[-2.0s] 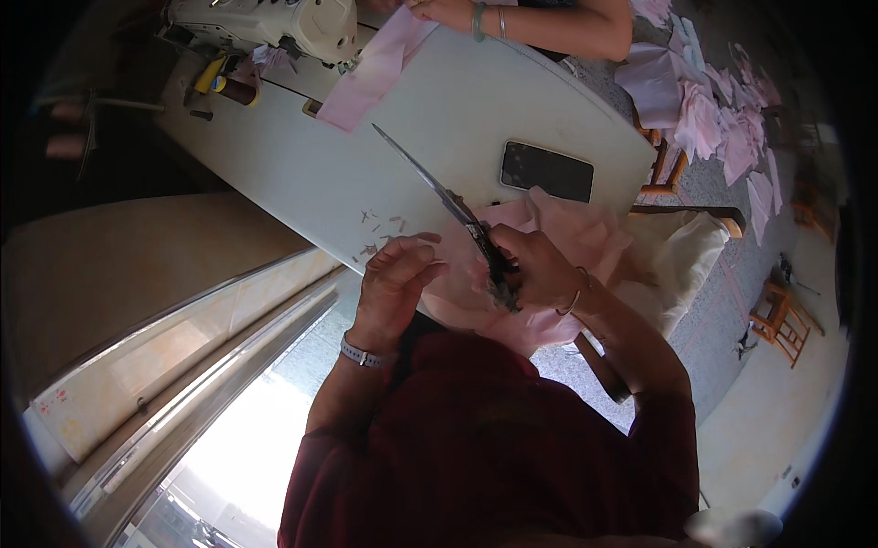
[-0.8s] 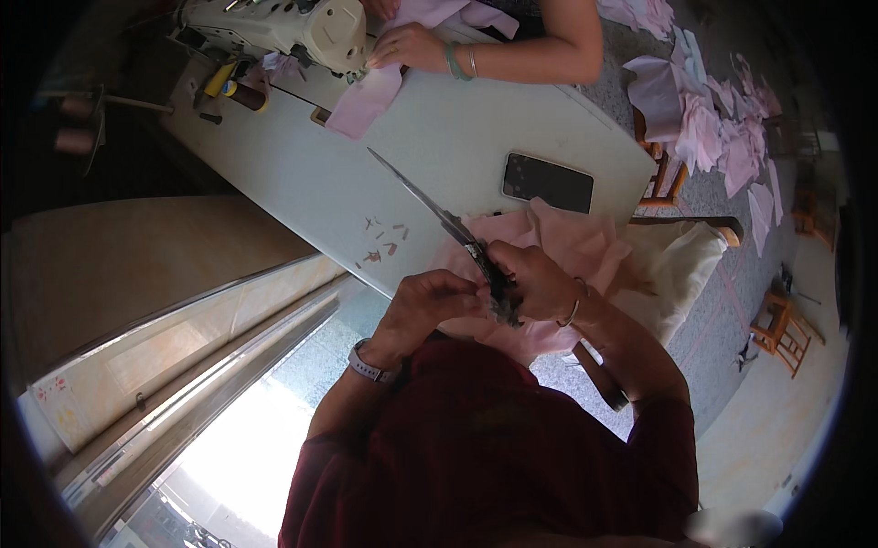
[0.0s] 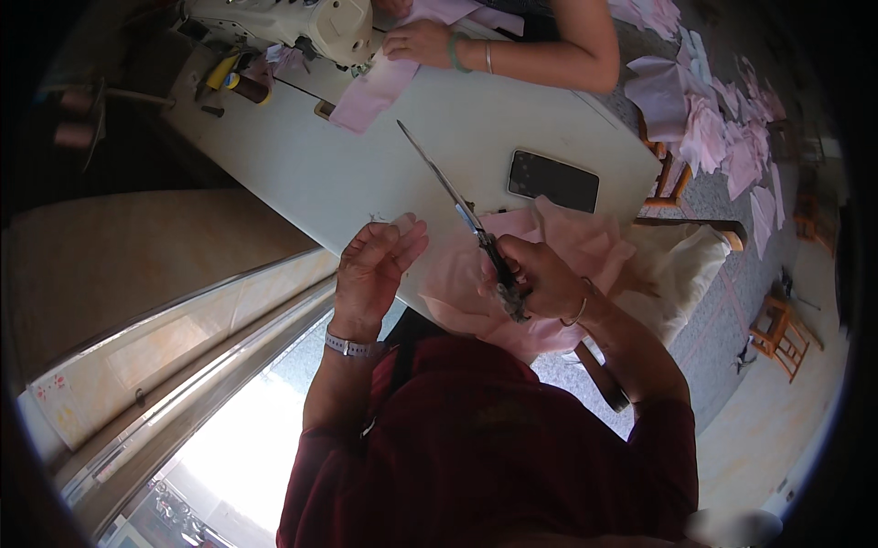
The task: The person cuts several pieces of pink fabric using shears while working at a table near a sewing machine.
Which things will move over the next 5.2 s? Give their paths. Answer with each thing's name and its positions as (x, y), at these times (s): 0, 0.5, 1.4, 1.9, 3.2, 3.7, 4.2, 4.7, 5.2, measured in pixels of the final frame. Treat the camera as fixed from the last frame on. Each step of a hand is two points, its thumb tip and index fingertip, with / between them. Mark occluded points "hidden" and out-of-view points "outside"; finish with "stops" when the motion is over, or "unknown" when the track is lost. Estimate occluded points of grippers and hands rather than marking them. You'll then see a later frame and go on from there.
large tailor's shears: (476, 227) (457, 271) (455, 269) (450, 287) (468, 237) (474, 228) (448, 277) stops
small pink fabric piece: (403, 225) (368, 211) (371, 220) (369, 244) (478, 288) (446, 271) (373, 230) stops
left hand: (385, 231)/(392, 230) (350, 217)/(353, 208) (351, 225)/(359, 220) (351, 252)/(357, 246) (458, 285)/(467, 280) (437, 276)/(439, 269) (359, 243)/(365, 236) stops
right hand: (495, 294)/(497, 271) (490, 329)/(490, 309) (481, 319)/(494, 307) (479, 331)/(482, 315) (478, 306)/(488, 268) (485, 301)/(494, 275) (476, 333)/(478, 320) (472, 335)/(481, 321) (476, 328)/(483, 323)

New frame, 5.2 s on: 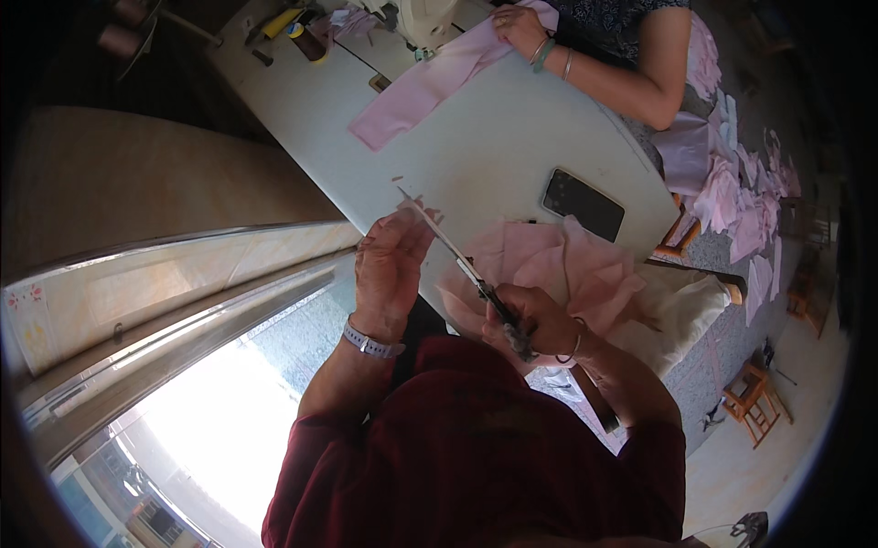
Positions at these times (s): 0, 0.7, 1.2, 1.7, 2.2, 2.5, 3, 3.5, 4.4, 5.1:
large tailor's shears: (473, 275) (472, 277) (471, 284) (477, 268) (488, 242) (498, 237) (511, 225) (517, 225) (517, 223) (476, 292)
small pink fabric piece: (410, 211) (409, 213) (405, 221) (364, 227) hidden hidden hidden hidden hidden hidden
bunch of tiny pink fabric clippings: (435, 215) (435, 215) (435, 215) (435, 215) (435, 215) (435, 214) (423, 217) (415, 219) stops
left hand: (394, 222)/(403, 212) (394, 223)/(402, 212) (392, 228)/(391, 227) (350, 233)/(355, 225) (385, 209)/(381, 206) (426, 214)/(430, 203) (441, 227)/(451, 216) (420, 290)/(434, 281) (415, 279)/(419, 267) (370, 283)/(369, 281)
right hand: (489, 328)/(497, 324) (497, 325)/(496, 324) (491, 326)/(493, 326) (493, 317)/(503, 310) (499, 297)/(522, 287) (503, 290)/(525, 279) (512, 283)/(534, 273) (515, 285)/(541, 272) (518, 286)/(543, 273) (498, 335)/(504, 323)

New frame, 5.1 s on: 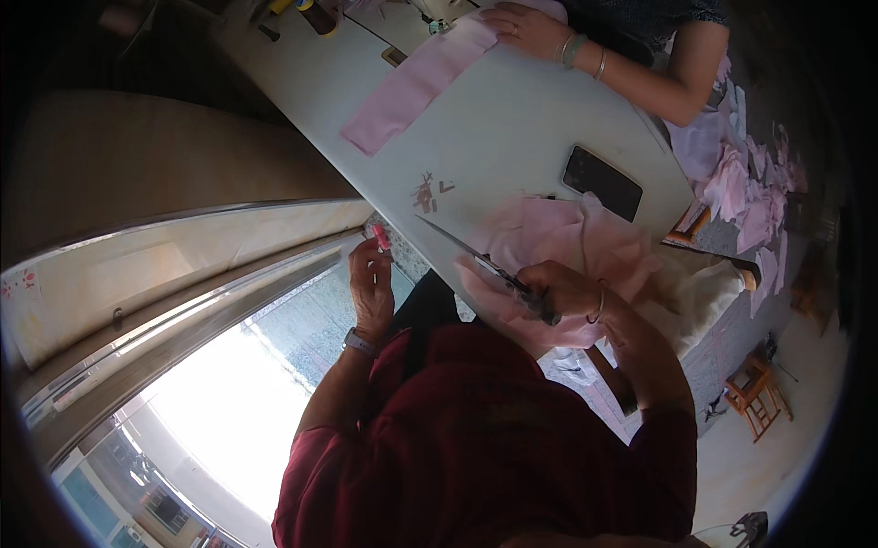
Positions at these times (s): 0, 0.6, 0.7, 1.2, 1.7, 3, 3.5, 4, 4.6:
large tailor's shears: (494, 269) (492, 272) (488, 265) (480, 259) (478, 259) (481, 255) (480, 256) (488, 257) (469, 261)
left hand: (383, 260)/(381, 257) (421, 265)/(419, 260) (422, 267)/(419, 263) (429, 262)/(425, 259) (425, 264)/(426, 263) (419, 253)/(415, 252) (420, 257)/(417, 256) (405, 264)/(402, 265) (414, 264)/(413, 266)
right hand: (516, 314)/(522, 302) (530, 313)/(521, 310) (520, 305)/(520, 304) (505, 289)/(521, 301) (499, 294)/(505, 299) (504, 293)/(512, 300) (503, 300)/(504, 297) (514, 310)/(518, 294) (501, 297)/(506, 301)

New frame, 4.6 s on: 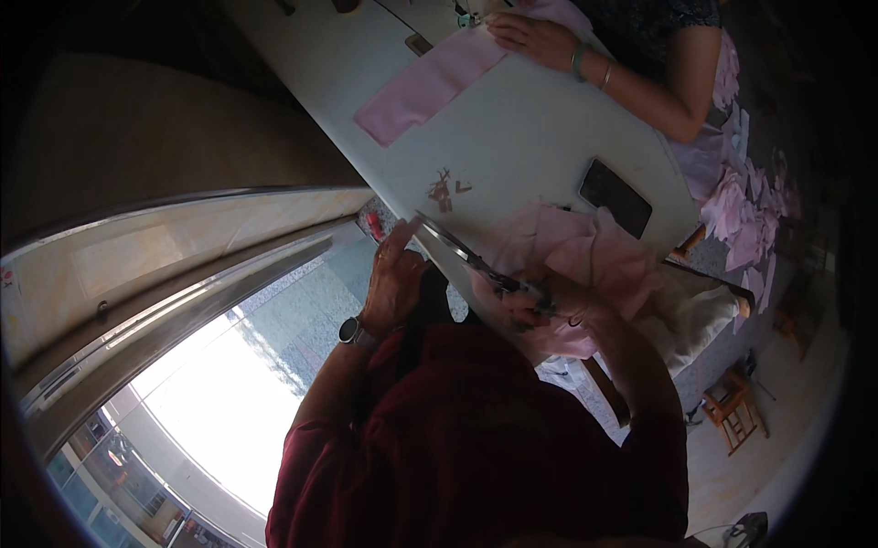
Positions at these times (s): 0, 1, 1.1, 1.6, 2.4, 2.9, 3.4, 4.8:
large tailor's shears: (479, 266) (504, 237) (511, 237) (519, 233) (525, 248) (538, 240) (543, 240) (547, 232)
left hand: (420, 264)/(418, 265) (402, 243)/(402, 239) (406, 238)/(404, 235) (440, 249)/(441, 245) (436, 231)/(434, 225) (448, 220)/(454, 211) (461, 189)/(468, 181) (459, 184)/(471, 165)
right hand: (509, 305)/(512, 309) (515, 302)/(532, 281) (518, 296)/(537, 277) (537, 277)/(548, 262) (532, 293)/(551, 276) (552, 279)/(564, 270) (556, 286)/(572, 270) (551, 289)/(574, 269)

